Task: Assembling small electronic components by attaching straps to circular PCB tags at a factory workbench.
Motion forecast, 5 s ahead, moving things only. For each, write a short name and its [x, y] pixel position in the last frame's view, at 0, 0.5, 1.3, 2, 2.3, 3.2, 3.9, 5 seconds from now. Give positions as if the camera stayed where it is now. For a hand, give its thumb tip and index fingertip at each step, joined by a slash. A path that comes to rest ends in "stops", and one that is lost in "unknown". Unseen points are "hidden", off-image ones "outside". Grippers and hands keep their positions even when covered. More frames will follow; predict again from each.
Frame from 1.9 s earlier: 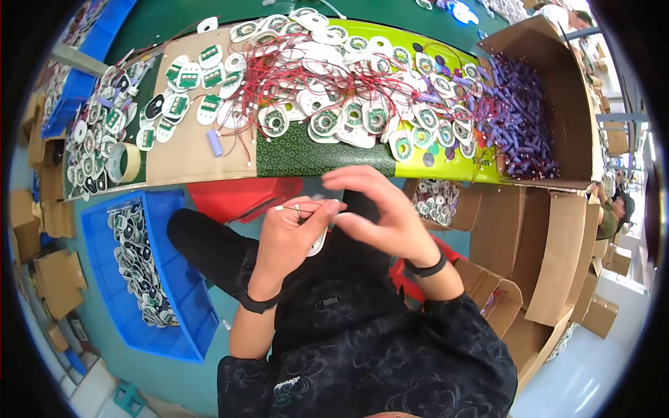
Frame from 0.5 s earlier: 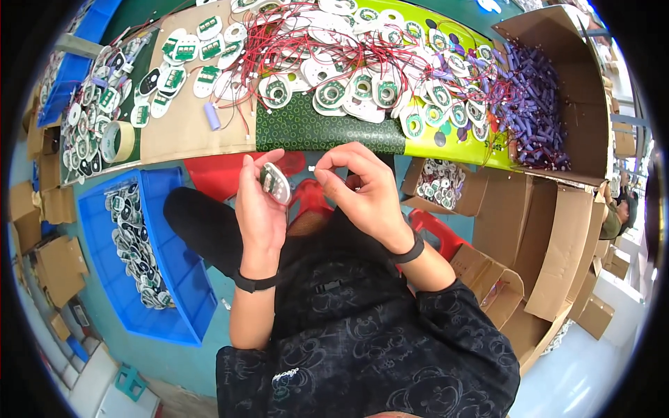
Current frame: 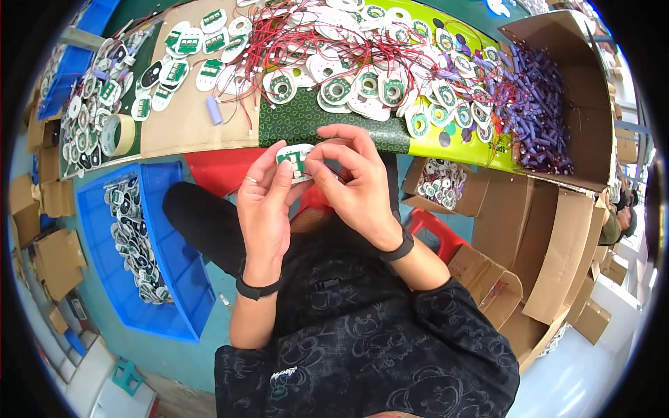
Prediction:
white oval plate with green connector board: [297, 163] [295, 161] [289, 159] [275, 157] [232, 124] outside outside outside
purple battery with wire: hidden hidden hidden hidden [257, 169] outside outside outside
white LED ring with red wire: hidden hidden hidden hidden [310, 166] outside outside outside
white oval plate with green connector board: [175, 73] [175, 73] [175, 73] [175, 73] [175, 73] hidden [175, 67] [309, 171]
left hand: [284, 162]/[283, 142] [288, 166]/[282, 140] [281, 161]/[277, 136] [269, 161]/[262, 135] [207, 134]/[192, 99] outside [177, 82]/[163, 76] [291, 182]/[291, 155]
right hand: [313, 166]/[313, 156] [313, 163]/[313, 155] [307, 159]/[307, 151] [299, 161]/[293, 151] [338, 164]/[330, 152] [328, 201]/[322, 197] [316, 210]/[311, 206] [362, 168]/[356, 153]

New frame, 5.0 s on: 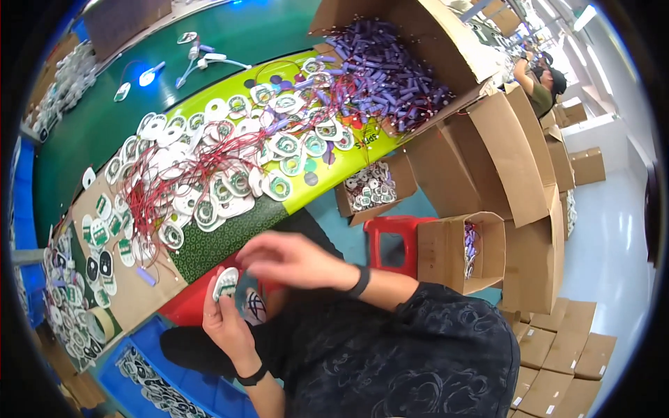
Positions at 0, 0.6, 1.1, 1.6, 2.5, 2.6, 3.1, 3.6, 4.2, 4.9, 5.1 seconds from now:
white oval plate with green connector board: [226, 284] [264, 295] [264, 295] [229, 275] [234, 299] [235, 299] [230, 284] [243, 294] [231, 280] [229, 282] [224, 281]
purple battery with wire: hidden hidden [345, 18] [260, 240] [292, 296] [286, 297] hidden hidden hidden hidden hidden
left hand: [225, 296]/[213, 276] [256, 299]/[247, 279] [259, 297]/[254, 282] [225, 279]/[228, 263] [249, 301]/[243, 294] [254, 301]/[246, 294] [219, 278]/[228, 269] [229, 279]/[239, 278] [226, 283]/[217, 265] [225, 282]/[217, 266] [219, 283]/[212, 268]
right hand: [259, 256]/[249, 247] [336, 53]/[332, 48] [347, 24]/[350, 20] [266, 245]/[253, 241] [293, 308]/[269, 299] [291, 308]/[266, 297] [249, 273]/[246, 268] [248, 280]/[241, 274] [247, 274]/[239, 270] stops

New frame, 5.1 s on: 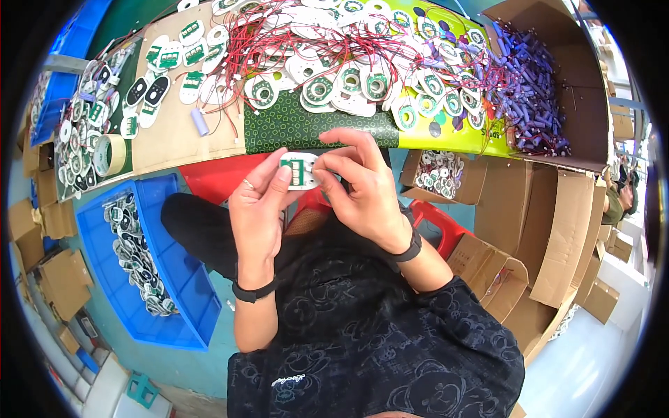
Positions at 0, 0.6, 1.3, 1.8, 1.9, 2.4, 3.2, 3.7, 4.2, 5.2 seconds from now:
white oval plate with green connector board: [300, 170] [299, 172] [294, 170] [292, 174] [291, 174] [274, 184] [279, 181] [272, 180] [263, 182] [259, 198]
left hand: [286, 170]/[285, 151] [288, 172]/[286, 151] [287, 169]/[282, 150] [286, 175]/[280, 157] [285, 174]/[282, 157] [257, 184]/[258, 166] [268, 183]/[265, 163] [275, 180]/[283, 162] [221, 164]/[270, 171] [284, 177]/[284, 177]
right hand: [322, 174]/[322, 167] [317, 172]/[318, 164] [308, 171]/[308, 164] [305, 173]/[303, 165] [305, 173]/[302, 166] [328, 172]/[317, 160] [296, 180]/[295, 169] [294, 189]/[296, 173] [292, 199]/[293, 195] [304, 188]/[301, 180]

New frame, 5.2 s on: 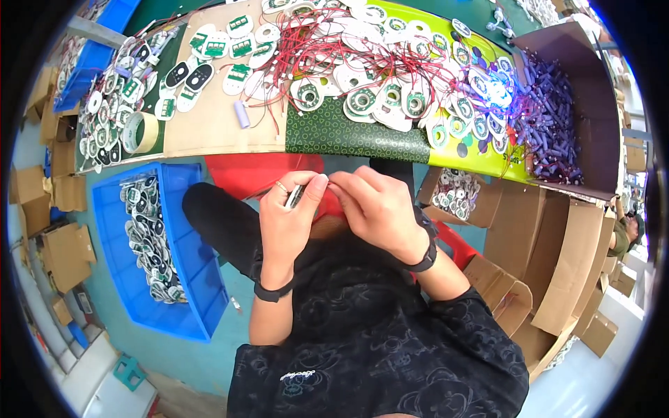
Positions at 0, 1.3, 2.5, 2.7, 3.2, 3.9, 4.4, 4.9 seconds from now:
white oval plate with green connector board: [295, 196] [327, 173] [326, 170] [326, 169] [324, 167] [323, 169] [301, 197] [364, 207]
left hand: [323, 179]/[320, 179] [309, 163]/[315, 147] [316, 173]/[307, 151] [313, 172]/[309, 151] [314, 172]/[308, 148] [314, 174]/[309, 153] [291, 200]/[287, 179] [348, 196]/[362, 197]
right hand: [341, 191]/[338, 184] [349, 186]/[347, 176] [346, 184]/[345, 176] [344, 182]/[346, 174] [342, 183]/[339, 174] [335, 186]/[331, 177] [415, 154]/[425, 138] [481, 145]/[487, 140]

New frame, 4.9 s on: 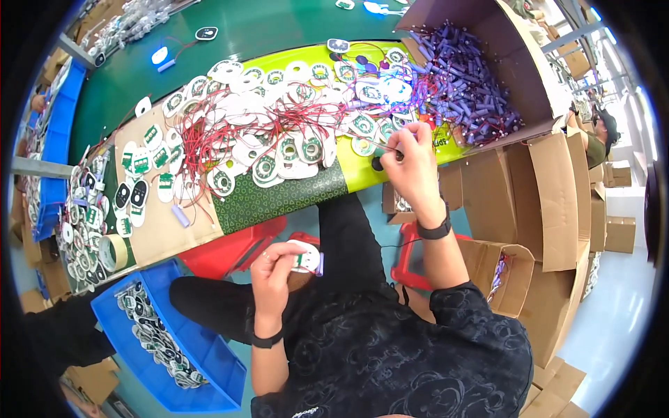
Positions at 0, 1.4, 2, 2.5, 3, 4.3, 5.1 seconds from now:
white oval plate with green connector board: [303, 257] [262, 242] [257, 272] [284, 287] [265, 280] [263, 230] [262, 232]
purple battery with wire: [320, 264] hidden [272, 266] [271, 263] [269, 260] hidden hidden
white LED ring with red wire: hidden [329, 248] [328, 282] [302, 264] hidden hidden hidden
left hand: [287, 254]/[298, 250] [260, 195]/[265, 175] [257, 223]/[279, 232] [284, 249]/[285, 240] [264, 238]/[261, 230] [256, 231]/[251, 216] [256, 233]/[250, 217]
right hand: [391, 151]/[394, 144] [304, 210]/[300, 219] [318, 255]/[310, 253] [274, 234]/[264, 228] [276, 243]/[273, 238] [280, 226]/[278, 219] [276, 228]/[274, 221]

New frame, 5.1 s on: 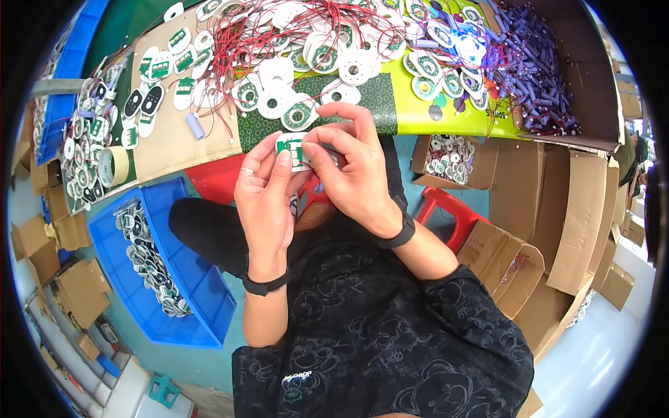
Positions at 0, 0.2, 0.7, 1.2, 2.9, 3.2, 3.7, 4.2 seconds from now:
white oval plate with green connector board: [294, 152] [291, 149] [282, 148] [260, 137] outside outside stops
purple battery with wire: hidden hidden [307, 173] [282, 189] outside outside stops
left hand: [283, 153]/[280, 134] [281, 151]/[276, 132] [279, 149]/[270, 130] [240, 136]/[229, 108] outside [454, 31]/[457, 20] [446, 45]/[439, 33] outside
right hand: [309, 151]/[310, 142] [307, 149]/[308, 140] [300, 144]/[297, 136] [333, 147]/[325, 132] [326, 194]/[326, 194] [327, 191]/[324, 190] [484, 94]/[488, 82] outside

